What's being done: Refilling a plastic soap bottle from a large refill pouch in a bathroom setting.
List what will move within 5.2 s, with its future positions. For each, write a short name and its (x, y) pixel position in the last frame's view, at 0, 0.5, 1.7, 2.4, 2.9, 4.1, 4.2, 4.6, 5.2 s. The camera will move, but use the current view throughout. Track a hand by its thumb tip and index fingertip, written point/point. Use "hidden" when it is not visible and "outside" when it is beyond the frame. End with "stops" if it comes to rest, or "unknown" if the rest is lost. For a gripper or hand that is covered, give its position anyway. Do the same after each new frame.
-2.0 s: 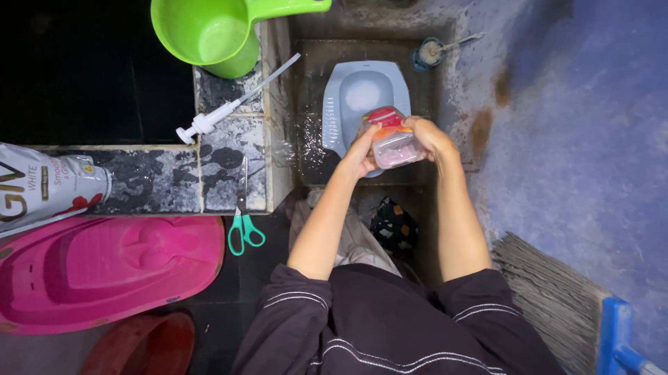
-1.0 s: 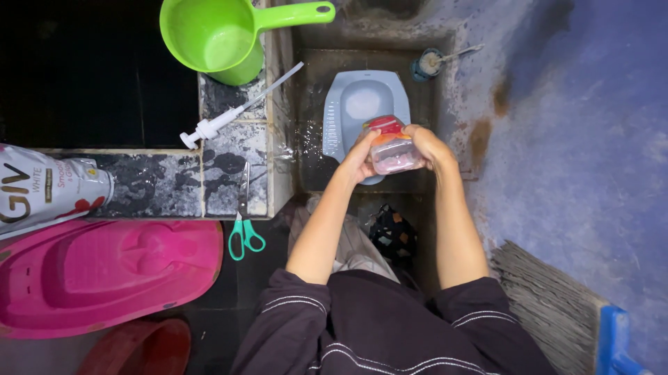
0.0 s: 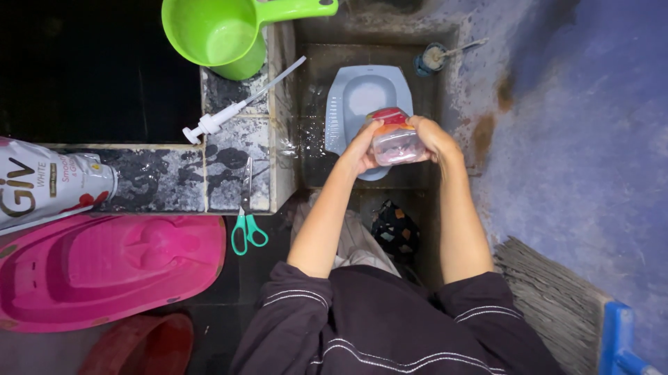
clear plastic soap bottle: (394, 136) (395, 135) (396, 138) (395, 137) (390, 137) (310, 155) (270, 173) (6, 304) (4, 299)
green-handled scissors: (245, 210) (245, 210) (245, 210) (245, 210) (245, 210) (245, 210) (245, 210) (245, 210) (237, 196)
left hand: (381, 118)/(389, 122) (381, 118)/(392, 126) (384, 115)/(395, 123) (384, 110)/(397, 124) (379, 110)/(387, 131) (342, 156)/(318, 105) (325, 156)/(292, 111) (207, 178)/(153, 170) (191, 176)/(135, 186)
right hand: (409, 120)/(403, 130) (411, 119)/(405, 128) (412, 117)/(404, 126) (412, 115)/(404, 126) (414, 101)/(403, 123) (359, 157)/(356, 116) (341, 159)/(335, 114) (254, 151)/(255, 149) (242, 214)/(238, 198)

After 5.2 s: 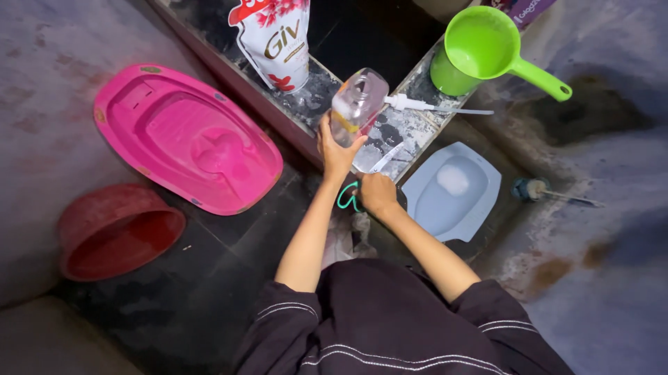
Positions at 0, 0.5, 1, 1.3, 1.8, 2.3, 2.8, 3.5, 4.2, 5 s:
clear plastic soap bottle: (357, 105) (358, 116) (359, 124) stops
green-handled scissors: (366, 177) (372, 184) (377, 183) (373, 194) (317, 184) (333, 146) (367, 35) (371, 18) outside outside
white and red Giv refill pouch: (277, 37) (277, 37) (277, 37) (277, 37) (277, 37) (277, 37) (325, 12) (326, 25) (313, 9) (324, 27)
left hand: (366, 137)/(331, 109) (368, 147)/(328, 115) (356, 168)/(362, 170) (371, 181)/(385, 188) (319, 176)/(324, 175) (301, 142)/(306, 139) (289, 14)/(281, 0) (276, 13)/(279, 7) outside outside
right hand: (352, 192)/(358, 179) (364, 193)/(371, 177) (379, 182)/(379, 169) (373, 210)/(374, 189) (350, 196)/(353, 186) (342, 170)/(337, 141) (382, 75)/(374, 28) (411, 41)/outside outside outside

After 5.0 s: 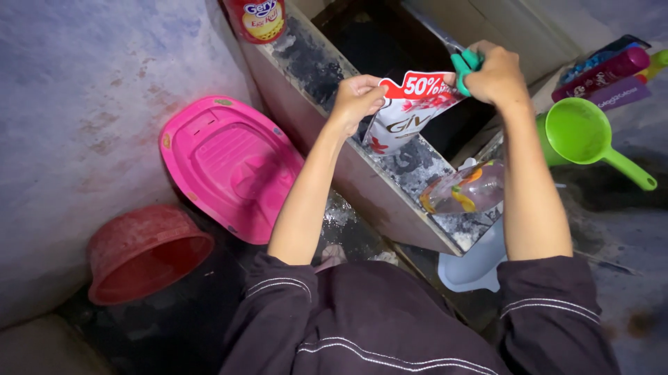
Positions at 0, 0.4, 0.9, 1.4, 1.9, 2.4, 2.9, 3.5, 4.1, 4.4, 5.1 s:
green-handled scissors: (458, 56) (459, 58) (450, 60) (438, 65) (437, 64) (432, 65) (424, 73) (420, 78) (431, 84) (379, 139) (341, 118)
white and red Giv refill pouch: (411, 115) (414, 112) (424, 118) (417, 118) (417, 117) (419, 118) (417, 118) (413, 119) (425, 123) stops
small red pouch corner piece: hidden hidden hidden hidden hidden hidden hidden hidden (382, 79) (330, 96) (316, 150)
left hand: (387, 88)/(388, 85) (385, 85)/(387, 84) (395, 93)/(392, 87) (387, 87)/(385, 85) (385, 87)/(386, 88) (388, 89)/(387, 88) (388, 88)/(387, 86) (389, 89)/(388, 86) (378, 77)/(377, 75) (327, 95)/(331, 92) (312, 150)/(315, 149)
right hand: (449, 77)/(477, 59) (504, 72)/(470, 43) (508, 53)/(458, 37) (491, 57)/(442, 45) (490, 51)/(440, 49) (487, 53)/(440, 46) (474, 69)/(430, 57) (467, 78)/(429, 62) (469, 82)/(466, 78) (379, 140)/(406, 124) (345, 137)/(350, 129)

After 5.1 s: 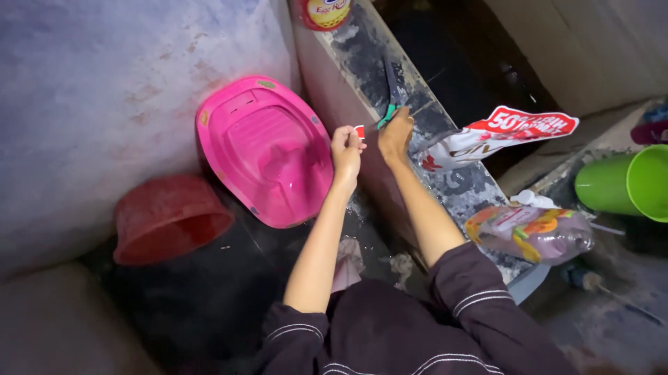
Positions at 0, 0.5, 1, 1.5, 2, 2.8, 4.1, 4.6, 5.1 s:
green-handled scissors: (392, 103) (385, 91) (428, 78) stops
white and red Giv refill pouch: (491, 140) (491, 140) (491, 140) (491, 140) (491, 129) (484, 133) (485, 143) (464, 143) (453, 157)
small red pouch corner piece: (359, 132) (372, 134) (410, 166) (466, 173) (497, 165) stops
left hand: (354, 130)/(357, 130) (366, 131)/(369, 132) (404, 162)/(405, 161) (448, 124)/(439, 98) (465, 123)/(466, 114) (461, 122)/(472, 112) (463, 109)/(463, 106) (438, 173)/(417, 114) (430, 187)/(417, 144)
right hand: (391, 120)/(397, 112) (382, 115)/(384, 103) (417, 165)/(414, 164) (462, 186)/(467, 174) (524, 105)/(539, 90) (480, 122)/(485, 123) (441, 157)/(462, 135) (483, 149)/(489, 141) (483, 158)/(477, 157)

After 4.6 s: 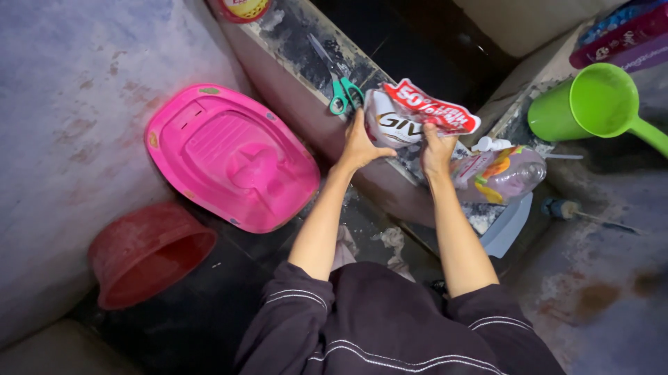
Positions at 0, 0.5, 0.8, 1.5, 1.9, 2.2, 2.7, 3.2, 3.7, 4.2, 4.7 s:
white and red Giv refill pouch: (412, 120) (394, 139) (438, 162) (548, 189) (565, 160) (554, 146) (551, 141) (566, 149) (561, 140) (578, 140) (529, 156)
left hand: (397, 156)/(360, 103) (386, 175)/(364, 134) (410, 183)/(404, 157) (507, 219)/(507, 188) (528, 211)/(508, 159) (553, 195)/(537, 168) (557, 182)/(544, 163) (573, 179)/(575, 172) (554, 166)/(564, 165) (533, 191)/(507, 163) (622, 151)/(590, 126)
right hand: (432, 121)/(437, 111) (426, 135)/(421, 134) (486, 166)/(480, 158) (663, 192)/(644, 181) outside/(647, 156) (653, 129)/(637, 131) (613, 105)/(609, 106) (612, 107)/(614, 106) (621, 103)/(629, 108) outside (596, 138)/(584, 132)

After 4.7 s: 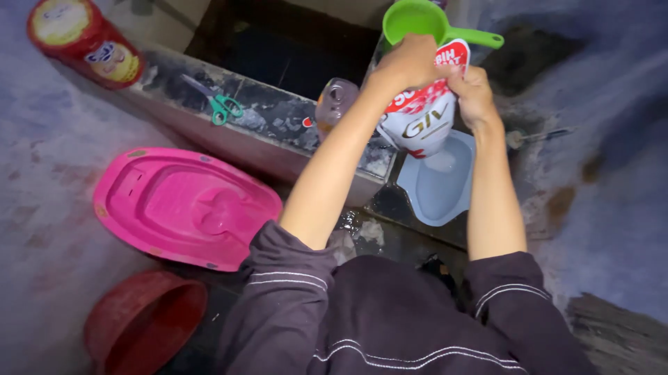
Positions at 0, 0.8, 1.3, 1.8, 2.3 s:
white and red Giv refill pouch: (423, 112) (442, 95) (424, 54) (420, 59) (418, 64)
left hand: (460, 76)/(430, 67) (471, 44)/(451, 56) (363, 33)/(368, 38) (335, 69)/(349, 68) (320, 84)/(337, 75)
right hand: (444, 75)/(435, 74) (467, 125)/(430, 98) (490, 36)/(467, 16) (504, 13)/outside (509, 4)/outside

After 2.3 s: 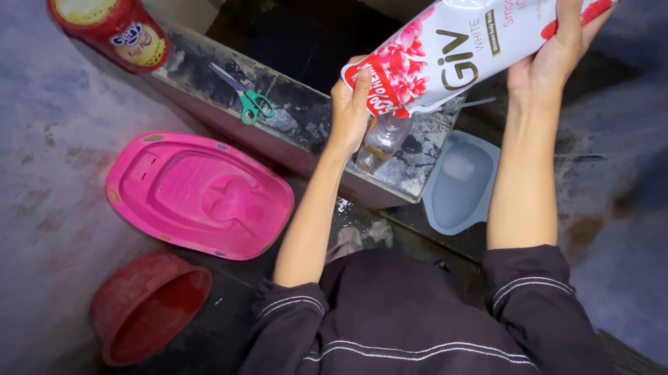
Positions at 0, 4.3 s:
white and red Giv refill pouch: (464, 52) (433, 46)
left hand: (364, 69)/(380, 61) (401, 79)/(401, 74)
right hand: outside outside/(545, 0)

